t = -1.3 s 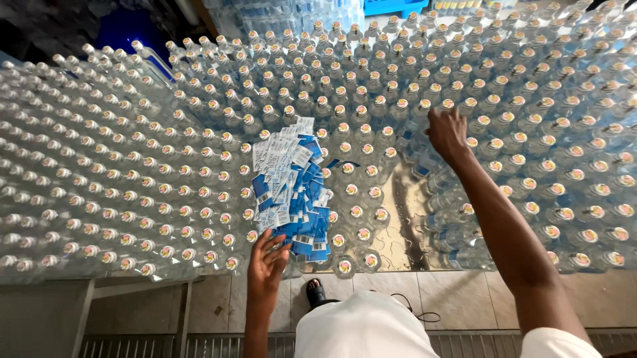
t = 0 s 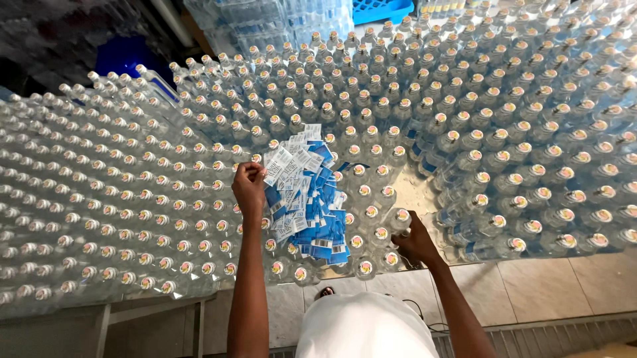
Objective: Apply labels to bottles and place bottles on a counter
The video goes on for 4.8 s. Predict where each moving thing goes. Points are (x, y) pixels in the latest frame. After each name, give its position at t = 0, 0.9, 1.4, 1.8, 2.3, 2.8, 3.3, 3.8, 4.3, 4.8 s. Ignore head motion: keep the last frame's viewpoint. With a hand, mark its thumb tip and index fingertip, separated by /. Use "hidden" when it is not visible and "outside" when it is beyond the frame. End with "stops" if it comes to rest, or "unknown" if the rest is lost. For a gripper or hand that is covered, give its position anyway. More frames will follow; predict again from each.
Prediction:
clear capped water bottle: (396, 225) (414, 227) (405, 229) (378, 233) (381, 230) (383, 233) (402, 232) (450, 232) (430, 167) (445, 173)
blue and white label sleeve: (278, 164) (383, 191) (387, 201) (365, 209) (389, 257) (398, 263) (428, 263) (454, 243) (427, 174) hidden
left hand: (264, 169)/(259, 166) (366, 189)/(368, 190) (392, 226)/(368, 187) (359, 219)/(349, 195) (386, 264)/(363, 211) (390, 214)/(366, 184) (414, 211)/(388, 183) (480, 247)/(428, 183) (349, 222)/(312, 188) (278, 178)/(262, 167)
right hand: (389, 238)/(398, 215) (416, 255)/(430, 222) (410, 258)/(431, 210) (380, 267)/(408, 219) (389, 279)/(414, 216) (384, 283)/(413, 222) (414, 283)/(433, 224) (447, 243)/(456, 198) (424, 157)/(430, 150) (410, 142)/(423, 119)

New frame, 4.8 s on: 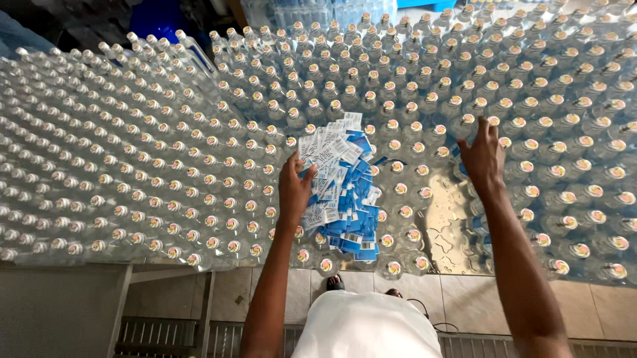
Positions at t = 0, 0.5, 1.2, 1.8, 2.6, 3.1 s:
clear capped water bottle: (418, 203) (414, 206) (462, 231) (451, 230) (391, 225) (403, 234)
blue and white label sleeve: (320, 157) (328, 152) (415, 185) (437, 219) (397, 251) (410, 261)
left hand: (316, 169)/(300, 156) (323, 155)/(321, 151) (410, 181)/(404, 183) (447, 236)/(425, 204) (388, 202)/(382, 177) (395, 206)/(389, 180)
right hand: (458, 147)/(476, 124) (408, 222)/(417, 195) (453, 253)/(473, 226) (452, 267)/(480, 214) (382, 273)/(412, 216) (395, 285)/(418, 228)

